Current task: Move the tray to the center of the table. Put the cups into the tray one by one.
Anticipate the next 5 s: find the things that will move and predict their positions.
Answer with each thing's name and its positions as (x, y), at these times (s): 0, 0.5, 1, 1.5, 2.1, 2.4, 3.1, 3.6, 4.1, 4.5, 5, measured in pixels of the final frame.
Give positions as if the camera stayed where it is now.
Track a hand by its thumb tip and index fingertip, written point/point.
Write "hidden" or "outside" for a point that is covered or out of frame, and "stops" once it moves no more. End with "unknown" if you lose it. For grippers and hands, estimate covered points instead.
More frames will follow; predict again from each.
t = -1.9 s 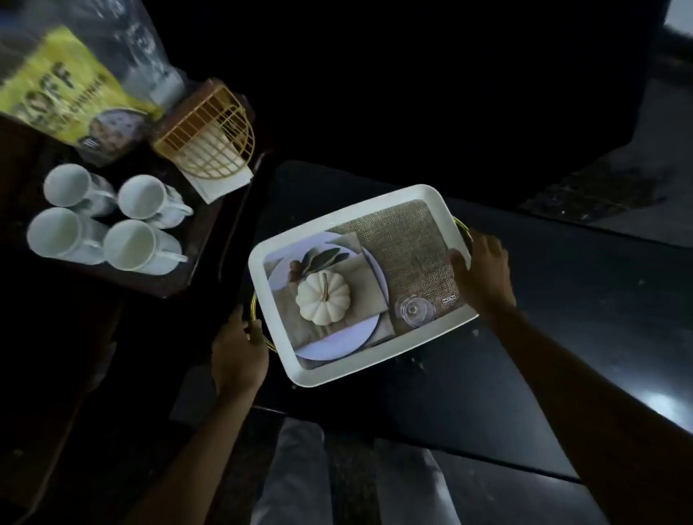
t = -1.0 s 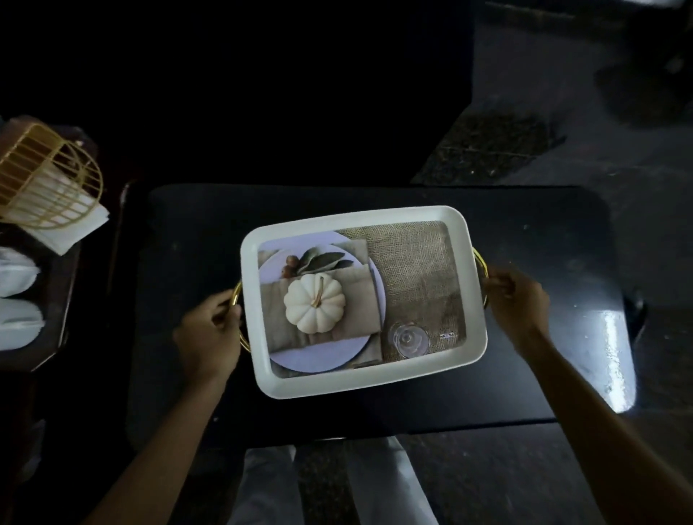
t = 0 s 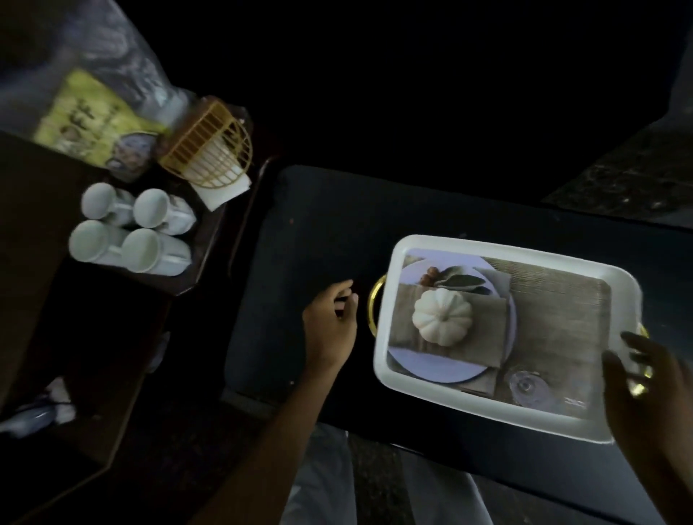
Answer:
wide white mug: (154, 252) (154, 252) (154, 252) (151, 252) (150, 281) (263, 332) (400, 356) (404, 363) stops
left hand: (350, 293)/(349, 281) (128, 316)/(131, 301) (113, 277)/(115, 265) (117, 273)/(108, 254) (102, 285)/(109, 267) (228, 327)/(236, 309) (375, 349)/(380, 339) (379, 358)/(383, 345) (308, 330)/(313, 318) (158, 265)/(154, 248) (127, 222)/(127, 209)
right hand: (604, 355)/(621, 341) (310, 317)/(310, 301) (171, 271)/(175, 250) (178, 266)/(171, 253) (179, 292)/(172, 278) (285, 356)/(280, 339) (424, 368)/(418, 360) (432, 376)/(426, 366) (397, 356)/(403, 328) (253, 273)/(254, 254) (187, 222)/(193, 205)

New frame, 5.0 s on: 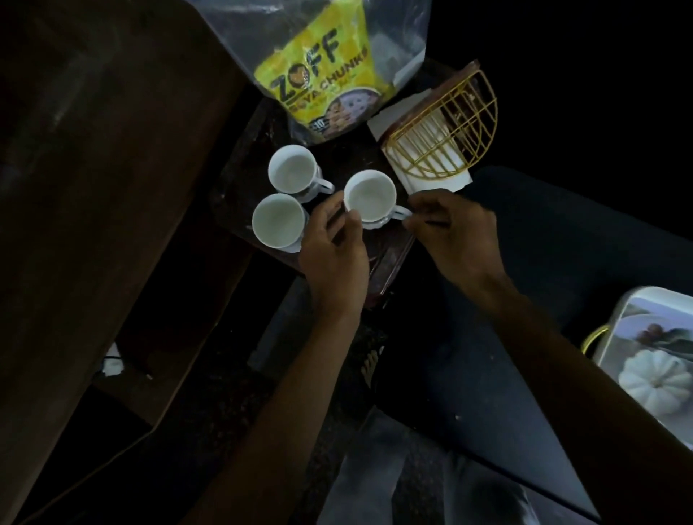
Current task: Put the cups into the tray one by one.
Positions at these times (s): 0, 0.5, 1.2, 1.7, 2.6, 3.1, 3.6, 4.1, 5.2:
small white footed cup: (370, 198) (375, 206) (531, 299) (690, 381) (654, 386) stops
wide white mug: (279, 222) (279, 222) (279, 222) (279, 222) (279, 222) (279, 222) (279, 222) (283, 221) (510, 322)
left hand: (351, 212)/(346, 193) (356, 228)/(348, 199) (498, 302)/(501, 284) (660, 370)/(665, 356) (626, 381)/(628, 364) (508, 382)/(502, 334) (302, 291)/(280, 245) (271, 239)/(247, 206) (485, 339)/(479, 309)
right hand: (409, 223)/(414, 200) (404, 225)/(402, 214) (572, 324)/(568, 313) outside (688, 407)/(678, 389) (564, 403)/(602, 343) (352, 320)/(375, 256) (317, 261)/(320, 235) (549, 340)/(555, 335)

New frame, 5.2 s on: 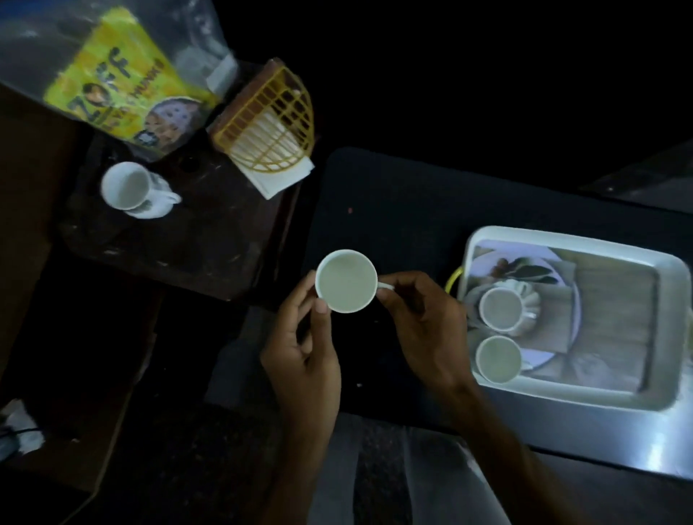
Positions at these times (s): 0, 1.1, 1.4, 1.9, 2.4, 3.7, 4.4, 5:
wide white mug: (346, 281) (569, 366) (559, 369) stops
small white footed cup: (137, 191) (137, 191) (137, 191) (137, 191) (137, 191) (146, 192) (240, 236) (538, 291)
left hand: (316, 301)/(311, 275) (493, 346)/(501, 334) (500, 350)/(503, 336) (481, 361)/(487, 342) (363, 348)/(343, 313) (107, 195)/(114, 181) (210, 246)/(206, 233) (494, 300)/(497, 289)
right hand: (379, 288)/(379, 282) (595, 376)/(602, 373) (582, 377)/(587, 376) (610, 383)/(603, 363) (431, 356)/(438, 300) (170, 204)/(164, 189) (272, 241)/(264, 231) (578, 306)/(575, 301)

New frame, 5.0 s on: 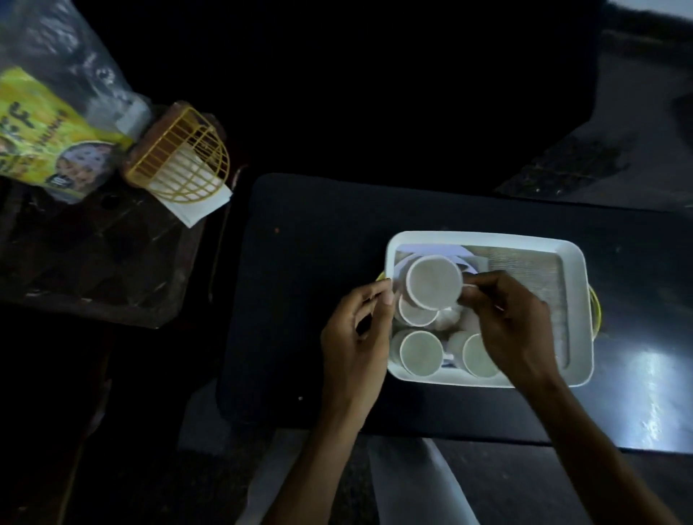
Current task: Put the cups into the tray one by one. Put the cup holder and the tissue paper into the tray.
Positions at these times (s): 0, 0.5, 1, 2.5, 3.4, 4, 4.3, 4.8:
small white footed cup: (433, 283) (479, 300) (469, 306) (476, 307) stops
gold wire holder with wooden base: (178, 153) (178, 153) (178, 153) (200, 153) (261, 240) (519, 289) (568, 321) (543, 333)
left hand: (382, 294)/(387, 284) (396, 309)/(402, 304) (389, 314)/(397, 307) (212, 192)/(184, 125) (265, 249)/(232, 202) (574, 301)/(545, 257) (613, 291)/(602, 290) (581, 295)/(545, 294)
right hand: (463, 292)/(458, 287) (507, 308)/(506, 306) (497, 313)/(496, 312) (226, 222)/(256, 176) (288, 227)/(280, 218) (596, 302)/(566, 281) (659, 321)/(612, 309) (624, 322)/(598, 318)

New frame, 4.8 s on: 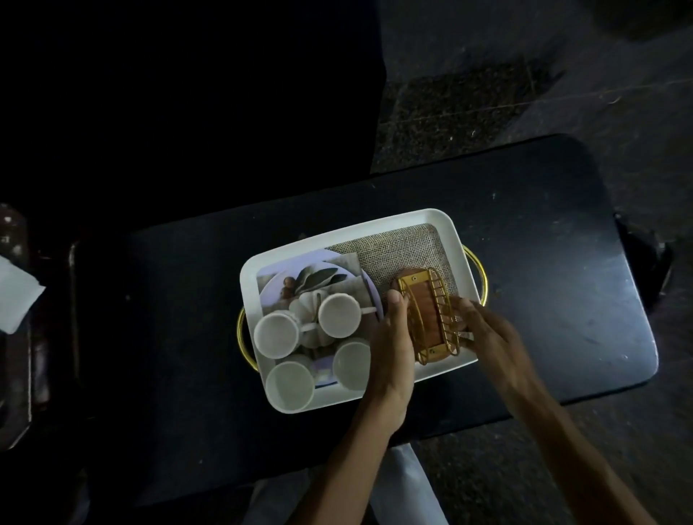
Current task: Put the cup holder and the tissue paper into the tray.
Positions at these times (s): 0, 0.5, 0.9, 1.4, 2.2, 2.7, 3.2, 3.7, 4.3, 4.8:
white folded tissue paper: (16, 294) (16, 294) (16, 294) (16, 294) outside (29, 348) (161, 351) (385, 312) (427, 312) (420, 307)
left hand: (398, 288)/(398, 283) (378, 316)/(360, 276) (199, 344)/(190, 305) (27, 343)/(11, 318) outside outside/(4, 323) (131, 310)/(123, 293) (356, 260)/(361, 250) (403, 274)/(412, 261) (298, 307)/(294, 283)
right hand: (465, 296)/(442, 299) (432, 315)/(437, 292) (219, 339)/(244, 281) (53, 343)/(70, 285) (23, 304)/(40, 300) (65, 356)/(79, 356) (206, 351)/(205, 344) (413, 333)/(416, 318) (436, 349)/(445, 329) (371, 325)/(369, 308)

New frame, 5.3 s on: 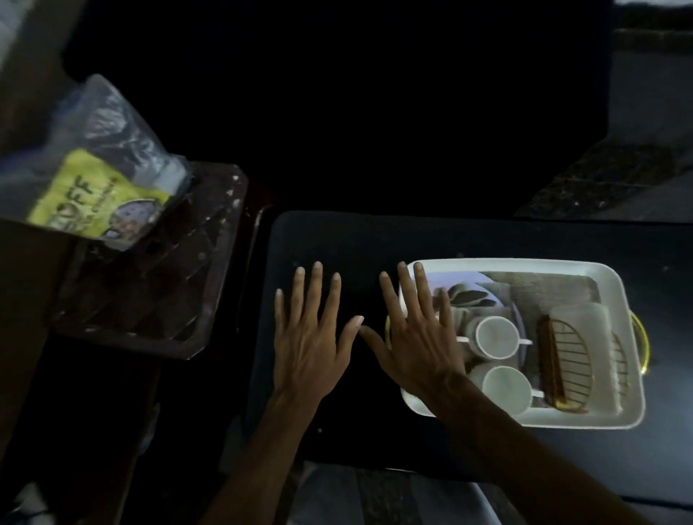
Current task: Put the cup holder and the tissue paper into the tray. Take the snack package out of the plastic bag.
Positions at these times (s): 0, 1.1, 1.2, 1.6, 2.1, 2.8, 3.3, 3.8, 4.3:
clear zip bag with blue seal: (92, 171) (164, 183) (157, 191) (250, 363) (336, 433) (449, 397) (544, 393) outside outside
yellow Zoff snack package: (97, 200) (83, 204) (38, 207) (173, 462) outside outside outside outside outside
left hand: (356, 317)/(330, 277) outside outside outside unknown
right hand: (364, 322)/(390, 274) (152, 321)/(111, 321) (42, 242)/(46, 244) (30, 327)/(47, 359) unknown

